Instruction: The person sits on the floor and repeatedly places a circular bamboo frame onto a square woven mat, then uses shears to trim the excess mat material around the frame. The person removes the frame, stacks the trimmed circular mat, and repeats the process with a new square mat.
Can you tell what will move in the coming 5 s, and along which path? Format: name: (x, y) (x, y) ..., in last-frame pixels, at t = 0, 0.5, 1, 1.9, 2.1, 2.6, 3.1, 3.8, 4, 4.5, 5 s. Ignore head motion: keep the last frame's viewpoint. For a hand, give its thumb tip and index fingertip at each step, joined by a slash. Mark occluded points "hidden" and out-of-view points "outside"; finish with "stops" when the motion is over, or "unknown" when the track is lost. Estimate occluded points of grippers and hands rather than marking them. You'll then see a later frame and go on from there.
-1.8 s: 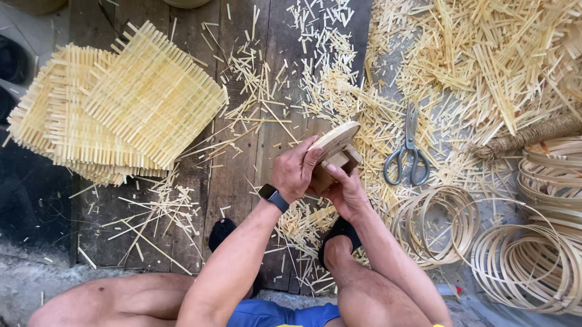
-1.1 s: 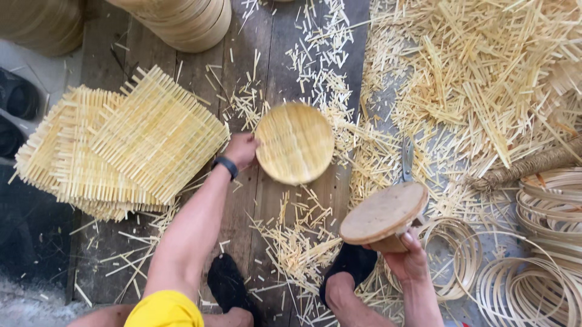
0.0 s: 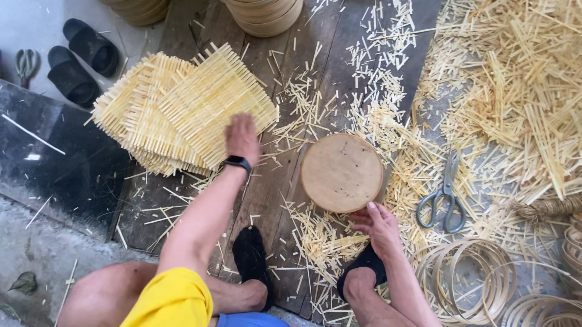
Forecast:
woven bamboo mat: (218, 105) (278, 93) (345, 172) (357, 163) stops
thin bamboo hoop: hidden hidden hidden (552, 297) (531, 255) (543, 222) (458, 194) (400, 185) (389, 189) (366, 142) (360, 159)
left hand: (246, 136)/(248, 111) (275, 151)/(281, 135) (303, 174)/(284, 150) (280, 135)/(272, 128) (278, 129)/(270, 120) (442, 159)/(438, 142) (375, 119)/(372, 147) (348, 127)/(338, 151) (336, 128)/(327, 154) (363, 156)/(372, 156) (308, 132)/(319, 135)
right hand: (371, 204)/(361, 203) (388, 201)/(375, 199) (373, 193)/(376, 187) (470, 274)/(472, 271) (510, 270)/(503, 269) outside outside/(545, 206) (511, 180)/(476, 204) (499, 178)/(479, 210) (367, 192)/(380, 165) (419, 172)/(418, 164)

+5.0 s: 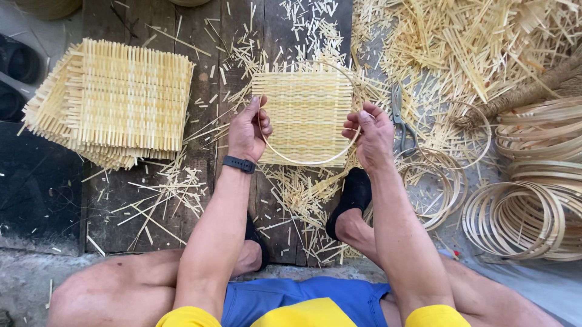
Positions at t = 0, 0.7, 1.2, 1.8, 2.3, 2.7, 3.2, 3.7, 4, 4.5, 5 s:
woven bamboo mat: (302, 116) (302, 116) (302, 116) (302, 116) (301, 119) (302, 122) (305, 111) (310, 109) (309, 113) (304, 121) (300, 128)
thin bamboo hoop: (309, 113) (304, 123) (305, 122) (304, 123) (302, 126) (302, 131) (305, 123) (308, 124) (305, 129) (304, 133) (299, 138)
left hand: (254, 97)/(266, 99) (265, 121)/(262, 111) (266, 119)/(263, 110) (266, 117)/(266, 105) (265, 124)/(261, 118) (265, 127)/(261, 122) (281, 99)/(272, 92) (307, 89)/(307, 86) (306, 92)/(307, 90) (304, 92)/(296, 107) (303, 96)/(295, 108)
right hand: (362, 113)/(361, 106) (344, 123)/(346, 116) (344, 123)/(348, 116) (340, 125)/(343, 118) (339, 130)/(344, 123) (341, 127)/(346, 124) (297, 171)/(300, 117) (286, 167)/(291, 129) (284, 160)/(289, 126) (316, 98)/(314, 98) (325, 103)/(320, 114)

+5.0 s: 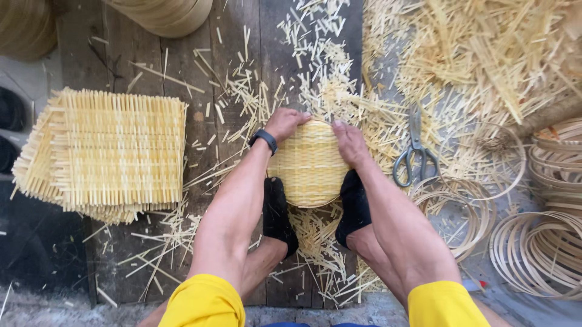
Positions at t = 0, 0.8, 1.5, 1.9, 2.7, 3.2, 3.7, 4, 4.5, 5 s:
round wooden mold with handle: hidden hidden (304, 181) (309, 177) (322, 184) (324, 188) (327, 190) (325, 193) (326, 192) (319, 186)
woven bamboo mat: (307, 163) (319, 158) (303, 185) (308, 180) (321, 186) (324, 190) (327, 191) (325, 193) (327, 192) (319, 186)
thin bamboo hoop: (307, 163) (318, 156) (303, 183) (309, 179) (321, 186) (323, 189) (326, 190) (324, 193) (326, 192) (319, 186)
grey metal shears: (415, 147) (415, 147) (409, 155) (407, 181) (371, 178) (378, 172) (375, 170) (376, 172) (371, 169) (368, 168)
left hand: (309, 116)/(301, 129) (330, 140)/(321, 123) (325, 196)/(280, 157) (323, 195)/(317, 158) (350, 195)/(321, 166) (343, 211)/(337, 173) (336, 212)/(319, 165) (335, 217)/(333, 172) (325, 223)/(346, 178) (349, 186)/(307, 167)
right hand: (336, 124)/(330, 133) (470, 150)/(483, 150) (399, 184)/(423, 171) (395, 204)/(399, 201) (386, 190)/(393, 187) (387, 179)/(401, 173) (383, 187)/(401, 174) (393, 178)/(399, 176) (384, 180)/(398, 169) (380, 184)/(399, 167)

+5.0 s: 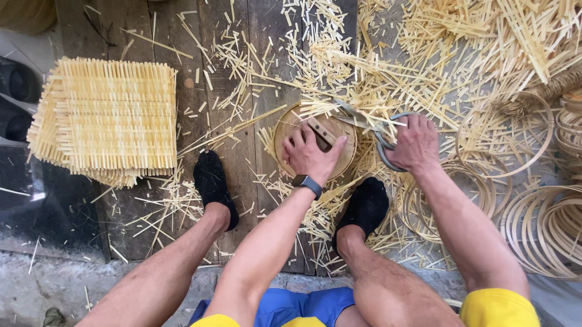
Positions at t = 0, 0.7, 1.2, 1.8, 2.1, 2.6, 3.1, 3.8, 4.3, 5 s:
round wooden mold with handle: (316, 142) (317, 144) (313, 144) (318, 148) (313, 145) (314, 145) (314, 145) (317, 151) (320, 158) (323, 162)
woven bamboo mat: (316, 142) (317, 144) (313, 144) (318, 148) (313, 145) (314, 145) (314, 145) (317, 149) (321, 155) (323, 159)
thin bamboo hoop: (316, 142) (317, 144) (313, 144) (318, 148) (313, 145) (314, 145) (314, 145) (317, 149) (321, 155) (323, 159)
grey metal shears: (374, 127) (378, 131) (377, 130) (363, 125) (365, 124) (367, 123) (369, 126) (432, 106) (427, 113) (427, 113)
left hand: (345, 141)/(303, 122) (338, 172)/(330, 135) (336, 162)/(302, 117) (321, 176)/(334, 127) (327, 173)/(325, 123) (317, 175)/(333, 130) (313, 174)/(332, 131) (320, 131)/(304, 98) (333, 127)/(318, 117) (290, 145)/(285, 139)
right hand: (384, 143)/(406, 124) (386, 138)/(398, 129) (387, 141)/(399, 126) (383, 134)/(398, 122) (380, 134)/(399, 125) (381, 140)/(401, 121) (378, 144)/(400, 129) (412, 128)/(427, 134) (350, 157)/(354, 161) (362, 149)/(367, 146)

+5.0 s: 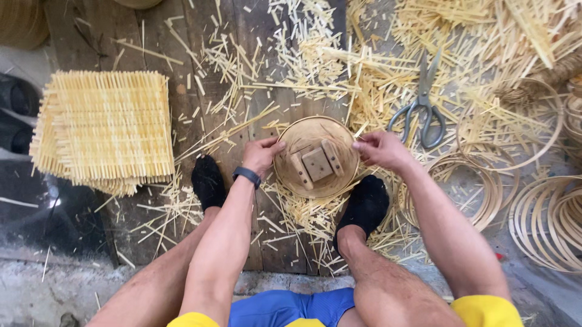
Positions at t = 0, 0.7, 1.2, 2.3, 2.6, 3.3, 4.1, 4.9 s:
round wooden mold with handle: (316, 160) (313, 140) (322, 142) (372, 159) (386, 167) (350, 151) (120, 198) (146, 263)
woven bamboo mat: (316, 157) (314, 140) (310, 129) (269, 102) (252, 25) hidden hidden hidden
thin bamboo hoop: (316, 157) (314, 140) (313, 132) (269, 102) (252, 25) hidden hidden hidden
grey metal shears: (422, 102) (422, 102) (422, 102) (422, 102) (422, 102) (422, 102) (430, 103) (447, 112)
left hand: (282, 144)/(277, 138) (299, 170)/(302, 169) (288, 161)/(287, 149) (235, 123)/(244, 118) (229, 61)/(234, 54) (322, 129)/(331, 139) (232, 185)/(227, 191) (242, 200)/(238, 207)
right hand: (354, 144)/(361, 140) (341, 165)/(339, 168) (328, 169)/(359, 126) (393, 175)/(387, 142) (410, 182)/(411, 158) (386, 156)/(387, 138) (421, 134)/(427, 129) (441, 121)/(457, 127)

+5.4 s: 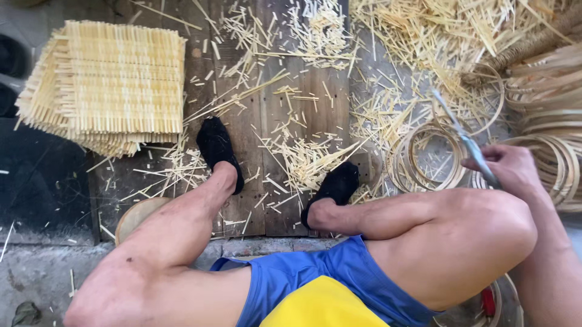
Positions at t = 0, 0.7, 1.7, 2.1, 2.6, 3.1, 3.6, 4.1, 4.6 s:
round wooden mold with handle: (139, 218) (131, 220) (159, 249) (161, 227) (261, 95) (295, 104) (295, 104) hidden hidden
grey metal shears: (467, 143) (424, 143) (484, 181) (495, 172) (399, 135) (380, 99) stops
woven bamboo mat: (125, 79) (125, 79) (125, 79) (125, 79) (125, 79) (125, 79) (112, 86) (290, 96) (293, 100)
left hand: (202, 206)/(192, 215) (172, 236)/(158, 247) (147, 253)/(130, 271) (147, 227)/(134, 233) (232, 92)/(222, 94) (235, 106)/(218, 100) (136, 114)/(117, 96) (275, 153)/(289, 131) (253, 112)/(248, 109)
right hand: (466, 163)/(476, 160) (448, 189)/(455, 187) (312, 187)/(317, 180) (426, 186)/(433, 185) (393, 143)/(403, 147) (340, 142)/(342, 137) (341, 150)/(341, 147) (343, 110)/(341, 108) (334, 110)/(337, 107)

